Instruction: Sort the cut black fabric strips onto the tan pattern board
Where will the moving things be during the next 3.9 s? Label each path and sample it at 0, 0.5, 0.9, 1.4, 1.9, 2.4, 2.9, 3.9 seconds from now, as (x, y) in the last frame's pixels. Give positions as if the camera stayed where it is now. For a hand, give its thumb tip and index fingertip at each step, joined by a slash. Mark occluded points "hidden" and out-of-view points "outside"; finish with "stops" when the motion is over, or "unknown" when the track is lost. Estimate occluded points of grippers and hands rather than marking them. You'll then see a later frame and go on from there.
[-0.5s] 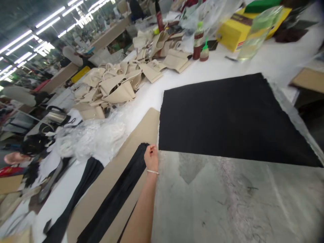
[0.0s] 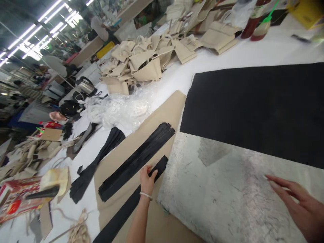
bunch of black fabric strips: (133, 202) (132, 201) (128, 204) (124, 204) (114, 211) (108, 227) (109, 229) (125, 214)
left hand: (156, 171)/(152, 167) (155, 167)/(154, 168) (150, 168)/(150, 171) (146, 170)/(146, 170) (145, 182)/(145, 177) (145, 198)/(143, 199) (145, 202)/(145, 201) (160, 190)/(162, 195)
right hand: (270, 187)/(264, 180) (228, 191)/(224, 184) (189, 178)/(187, 177) (163, 169)/(162, 167) (147, 177)/(155, 180) (145, 186)/(154, 190) (148, 194)/(154, 192) (164, 189)/(169, 191)

